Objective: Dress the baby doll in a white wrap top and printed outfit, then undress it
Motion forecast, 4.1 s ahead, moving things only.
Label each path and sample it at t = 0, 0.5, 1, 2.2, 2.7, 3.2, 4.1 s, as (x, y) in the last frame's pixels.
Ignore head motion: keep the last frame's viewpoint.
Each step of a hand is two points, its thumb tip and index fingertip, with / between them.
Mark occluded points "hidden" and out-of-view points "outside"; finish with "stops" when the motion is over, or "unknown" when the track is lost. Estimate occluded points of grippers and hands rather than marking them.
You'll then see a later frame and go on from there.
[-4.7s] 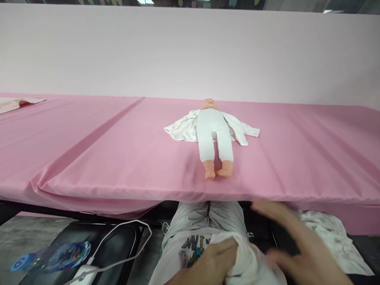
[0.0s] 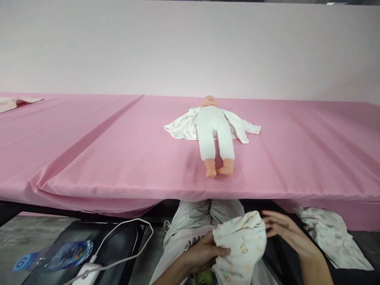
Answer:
cream outfit with yellow prints: (240, 246) (231, 246) (232, 247) hidden hidden hidden hidden
left hand: (230, 254)/(232, 233) (228, 243)/(228, 229) (229, 243)/(229, 228) (235, 249)/(239, 247) (236, 255)/(241, 254) (210, 145)/(217, 144) (193, 131)/(192, 129)

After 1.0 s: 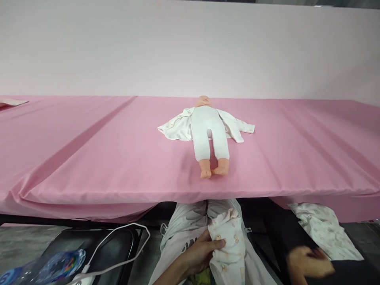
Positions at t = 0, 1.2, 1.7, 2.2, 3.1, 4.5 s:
left hand: (226, 243)/(226, 228) (231, 249)/(235, 246) (233, 255)/(238, 253) (202, 145)/(209, 144) (187, 132)/(186, 130) (176, 127)/(182, 125)

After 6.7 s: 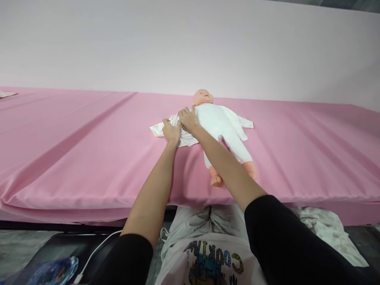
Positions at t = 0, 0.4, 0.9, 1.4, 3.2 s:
left hand: (179, 123)/(171, 120) (174, 129)/(167, 118) (170, 130)/(163, 118) (178, 126)/(175, 122) (211, 126)/(200, 117)
right hand: (182, 119)/(180, 115) (184, 118)/(181, 114) (190, 111)/(186, 104) (178, 118)/(180, 111) unknown

